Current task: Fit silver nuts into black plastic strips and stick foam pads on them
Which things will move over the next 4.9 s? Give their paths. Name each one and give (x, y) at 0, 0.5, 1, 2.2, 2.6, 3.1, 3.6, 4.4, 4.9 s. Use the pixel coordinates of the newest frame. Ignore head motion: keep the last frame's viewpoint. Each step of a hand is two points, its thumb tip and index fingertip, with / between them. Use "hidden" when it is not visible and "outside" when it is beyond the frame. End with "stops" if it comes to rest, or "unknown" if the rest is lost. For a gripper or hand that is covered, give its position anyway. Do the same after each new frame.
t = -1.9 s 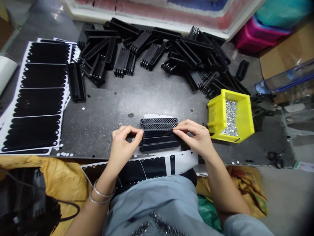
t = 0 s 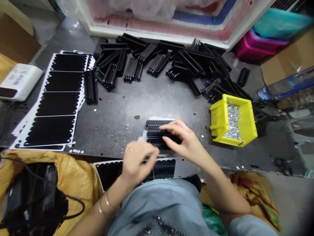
black foam pad: (170, 136) (178, 126) (154, 129) (165, 128) (165, 128) (165, 128) (165, 128) (165, 128) (156, 129)
black foam pad: hidden hidden hidden (175, 168) (191, 181) (197, 167) (150, 122) (161, 124) (156, 125)
left hand: (157, 153)/(159, 153) (155, 152)/(162, 148) (147, 139)/(148, 139) (161, 159)/(165, 158) (164, 167)/(174, 162) (168, 173)/(175, 170) (144, 120)/(149, 121) (147, 121)/(147, 124) (165, 149)/(158, 116)
right hand: (166, 138)/(162, 129) (173, 124)/(164, 112) (155, 130)/(152, 131) (178, 160)/(172, 153) (189, 184)/(186, 184) (197, 152)/(193, 144) (152, 125)/(149, 127) (175, 123)/(173, 124) (161, 141)/(157, 122)

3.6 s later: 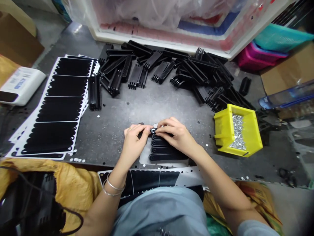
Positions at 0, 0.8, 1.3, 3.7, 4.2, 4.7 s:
black foam pad: (155, 130) (167, 132) (162, 134) hidden hidden hidden
left hand: (149, 128)/(154, 129) (152, 129)/(152, 132) (171, 160)/(164, 125) outside/(48, 229) unknown
right hand: (158, 133)/(154, 135) (182, 132)/(179, 133) (167, 151)/(163, 130) unknown

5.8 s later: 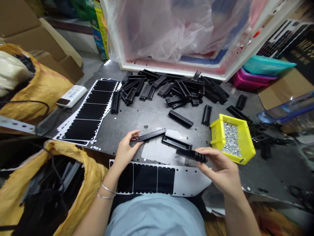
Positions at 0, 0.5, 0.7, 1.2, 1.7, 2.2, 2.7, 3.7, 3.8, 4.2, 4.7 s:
black plastic strip: (191, 155) (162, 154) (166, 154) (164, 154) (166, 152) (164, 153) (166, 154) (167, 151) (167, 152) (169, 152) (171, 152)
black plastic strip: (148, 136) (131, 136) (140, 140) (160, 148) (166, 148) (162, 149) (166, 148) (166, 146) (167, 146) (169, 146) (171, 146)
black plastic strip: (177, 143) (177, 143) (176, 143) (165, 143) (166, 143) (160, 144) (166, 143) (166, 141) (166, 141) (170, 141) (172, 142)
black plastic strip: (181, 119) (181, 119) (181, 119) (181, 119) (172, 129) (159, 137) (167, 137) (166, 136) (167, 136) (171, 135) (172, 136)
black plastic strip: (207, 115) (207, 115) (207, 115) (207, 115) (207, 115) (207, 115) (196, 114) (166, 132) (167, 132) (171, 130) (172, 130)
pinch of silver nuts: hidden hidden hidden hidden hidden hidden hidden hidden hidden (226, 136) (184, 135)
left hand: (142, 141)/(140, 132) (127, 136)/(121, 128) (156, 140)/(159, 135) (160, 160)/(155, 134) (162, 156)/(160, 134) (162, 155)/(148, 128) (161, 156)/(159, 134) (162, 149)/(152, 124) (165, 157)/(154, 125) (165, 158)/(163, 126) (167, 156)/(168, 126)
right hand: (194, 161)/(195, 154) (175, 157)/(172, 147) (187, 149)/(185, 140) (179, 144)/(173, 142) (179, 128)/(176, 124) (151, 137)/(152, 135) (191, 125)/(186, 125) (180, 133)/(170, 132) (189, 132)/(178, 129) (224, 140)/(219, 138) (189, 134)/(185, 134)

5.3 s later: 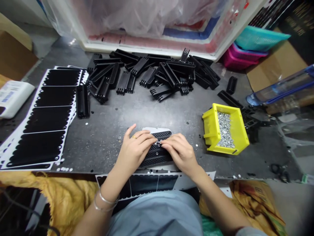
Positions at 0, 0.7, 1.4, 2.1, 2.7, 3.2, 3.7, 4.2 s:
left hand: (152, 143)/(157, 141) (138, 144)/(142, 141) (138, 148)/(144, 139) (147, 148)/(155, 143) (136, 152)/(142, 147) (135, 155)/(142, 147) stops
right hand: (166, 145)/(161, 144) (164, 143)/(162, 142) (173, 140)/(167, 135) (167, 139)/(165, 139) (173, 146)/(170, 139) (167, 154)/(158, 150) (171, 147)/(169, 146) (177, 152)/(174, 146)

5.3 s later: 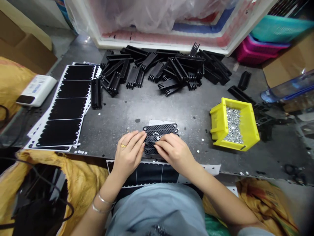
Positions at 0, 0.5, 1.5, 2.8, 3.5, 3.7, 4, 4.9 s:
left hand: (142, 145)/(149, 134) (143, 142)/(149, 134) (145, 142)/(149, 136) (147, 139)/(148, 140) (140, 150)/(149, 142) (140, 150)/(149, 142) (145, 141)/(153, 135) (144, 159)/(150, 155)
right hand: (158, 145)/(157, 145) (180, 150)/(175, 141) (176, 147)/(176, 141) (172, 148)/(171, 145) (147, 155)/(145, 150) (147, 155)/(146, 151) (149, 155)/(148, 152) (151, 151)/(146, 150)

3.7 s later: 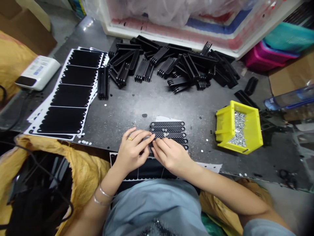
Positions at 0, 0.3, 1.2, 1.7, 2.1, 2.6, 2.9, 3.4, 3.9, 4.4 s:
black foam pad: hidden hidden hidden hidden hidden hidden (180, 172) (175, 152) (156, 149) (166, 146)
left hand: (146, 144)/(156, 138) (152, 136)/(161, 131) (151, 153)/(157, 151) (162, 156)/(159, 138) (218, 162)/(205, 132) (168, 172)/(174, 159) (180, 165)/(180, 166) (161, 159)/(164, 155) (150, 146)/(151, 149) (150, 146)/(148, 150)
right hand: (154, 150)/(152, 146) (155, 151)/(155, 147) (158, 147)/(153, 145) (185, 137)/(178, 136) (203, 130)/(189, 125) (242, 142)/(240, 133) (187, 174)/(181, 168) (177, 156)/(171, 144) (159, 152)/(154, 151) (186, 147)/(182, 146)

